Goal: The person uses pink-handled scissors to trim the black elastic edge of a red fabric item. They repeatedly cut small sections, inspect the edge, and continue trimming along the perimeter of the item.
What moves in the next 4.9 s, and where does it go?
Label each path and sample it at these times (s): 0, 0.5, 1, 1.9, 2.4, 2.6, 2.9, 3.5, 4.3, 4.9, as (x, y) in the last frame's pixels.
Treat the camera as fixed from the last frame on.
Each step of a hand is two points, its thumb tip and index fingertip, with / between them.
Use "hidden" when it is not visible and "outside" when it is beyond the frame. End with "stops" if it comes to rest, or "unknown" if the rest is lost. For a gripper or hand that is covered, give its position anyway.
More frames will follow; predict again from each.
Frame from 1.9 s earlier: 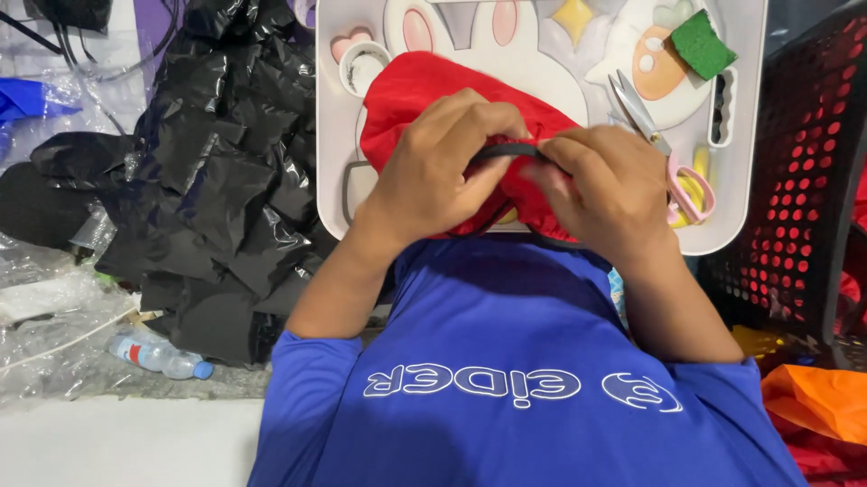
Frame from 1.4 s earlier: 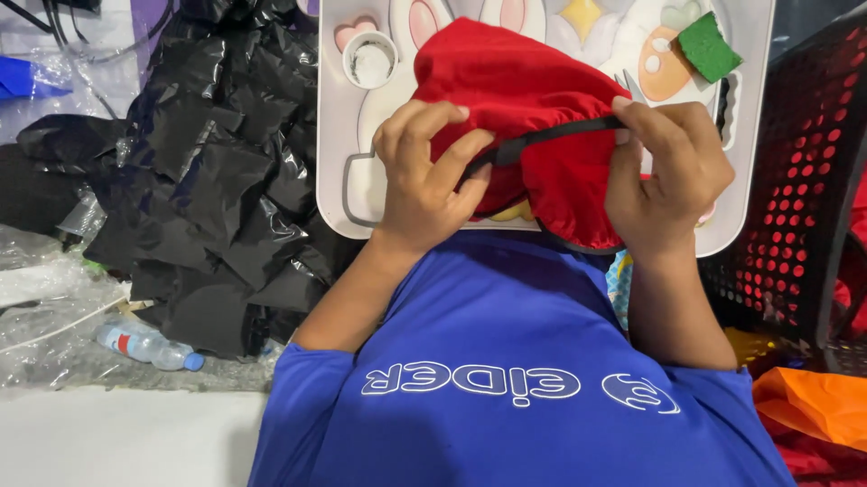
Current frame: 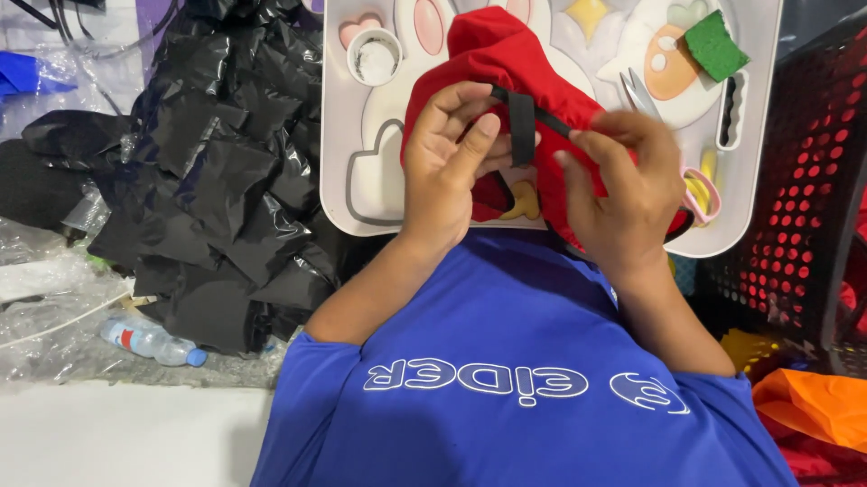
red fabric cover with black elastic edge: (528, 115) (529, 120) (532, 130) (526, 130) (532, 154) (528, 157) (536, 159) (540, 154) (514, 148) (504, 150)
pink-handled scissors: (664, 142) (664, 142) (664, 142) (664, 142) (664, 142) (664, 142) (664, 142) (674, 141) (631, 198) (597, 197)
left hand: (493, 120)/(487, 95) (514, 143)/(495, 128) (524, 161)/(523, 127) (498, 152)/(509, 131) (531, 155)/(515, 141) (516, 139)/(497, 130) (524, 141)/(506, 134) (530, 141)/(521, 130) (516, 149)/(511, 155) (504, 148)/(501, 151)
right hand: (569, 141)/(582, 136) (566, 143)/(584, 128) (573, 134)/(555, 133) (534, 165)/(549, 144) (539, 148)/(566, 135) (545, 147)/(542, 140) (692, 182)/(706, 171) (687, 190)/(692, 171) (597, 270)/(631, 211) (625, 243)/(633, 227)

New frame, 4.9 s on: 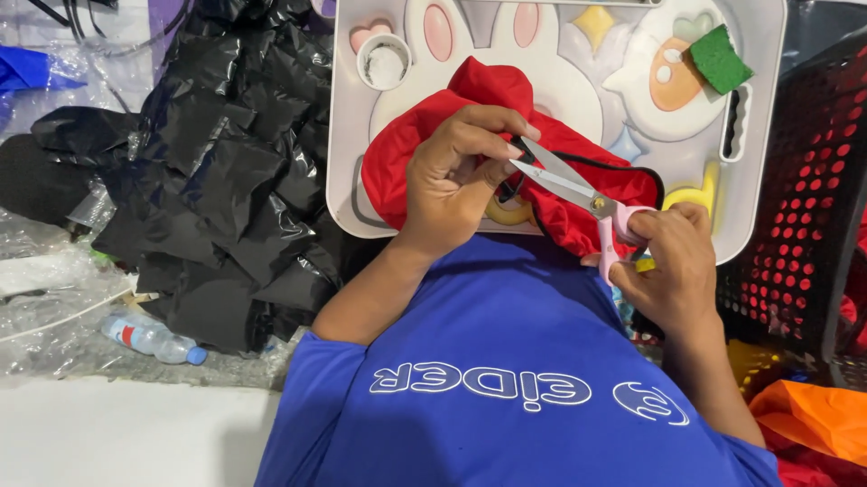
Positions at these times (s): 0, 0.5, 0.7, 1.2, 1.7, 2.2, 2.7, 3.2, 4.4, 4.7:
red fabric cover with black elastic edge: (512, 160) (519, 161) (520, 161) (525, 163) (524, 164) (535, 175) (537, 179) (531, 175) stops
pink-handled scissors: (601, 207) (598, 210) (597, 210) (596, 208) (594, 207) (629, 197) (615, 199) (619, 210) (636, 208) (634, 195)
left hand: (512, 157)/(510, 161) (514, 160)/(508, 161) (513, 160)/(505, 161) (515, 159)/(502, 163) (515, 160)/(499, 162) (520, 146)/(518, 123) (511, 135)/(506, 128) (519, 149)/(500, 131) (522, 148)/(515, 110) (506, 127)/(512, 113)
right hand: (627, 253)/(636, 237) (603, 266)/(624, 234) (604, 268)/(623, 233) (608, 256)/(620, 235) (611, 246)/(616, 243) (589, 266)/(629, 244) (584, 271)/(614, 237) (622, 270)/(652, 261) (631, 267)/(660, 259) (600, 264)/(646, 256)

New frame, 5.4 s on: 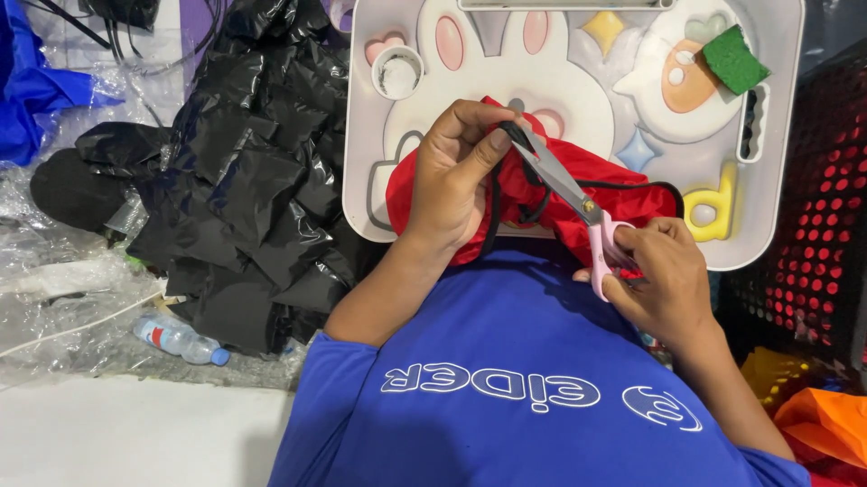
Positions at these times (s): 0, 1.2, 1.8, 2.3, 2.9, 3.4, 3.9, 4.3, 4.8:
pink-handled scissors: (591, 210) (626, 208) (624, 213) (620, 212) (629, 214) (617, 215) (670, 174) (702, 134) (690, 123)
left hand: (507, 132)/(506, 119) (516, 146)/(509, 130) (514, 151)/(497, 136) (513, 158)/(501, 140) (521, 154)/(511, 148) (511, 157)/(504, 155) (510, 154)/(512, 132) (514, 140)/(523, 138) (536, 134)/(524, 159)
right hand: (578, 273)/(617, 242) (643, 265)/(652, 247) (651, 252)/(668, 247) (650, 245)/(663, 247) (657, 268)/(664, 248) (663, 258)/(664, 266) (695, 237)/(695, 237) (714, 173)/(736, 191) (703, 180)/(720, 182)

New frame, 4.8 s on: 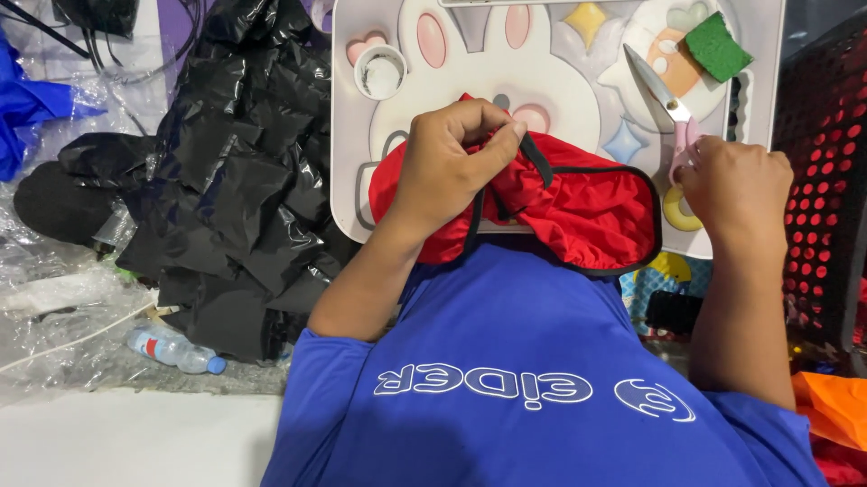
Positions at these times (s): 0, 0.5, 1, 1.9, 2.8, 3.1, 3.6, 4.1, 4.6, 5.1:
red fabric cover with black elastic edge: (520, 189) (525, 188) (519, 193) (528, 184) (531, 178) (523, 170) (501, 138) (478, 125) (492, 126) (491, 126)
pink-handled scissors: (676, 110) (679, 115) (679, 115) (679, 115) (681, 111) (738, 86) (673, 155) (616, 178) (591, 180) (594, 179)
left hand: (520, 127)/(510, 154) (525, 121)/(518, 156) (505, 143)/(505, 179) (549, 134)/(548, 124) (514, 102)/(506, 111) (526, 113)/(513, 107) (533, 113)/(515, 105) (524, 107)/(514, 111) (529, 113)/(521, 107) (530, 119)/(521, 108)
right hand: (693, 167)/(710, 168) (673, 135)/(679, 135) (567, 151)/(564, 153) (598, 119)/(594, 115) (698, 162)/(702, 143) (746, 162)/(756, 142) (617, 230)/(656, 191) (574, 244)/(624, 220) (562, 249)/(609, 219) (593, 229)/(607, 211)

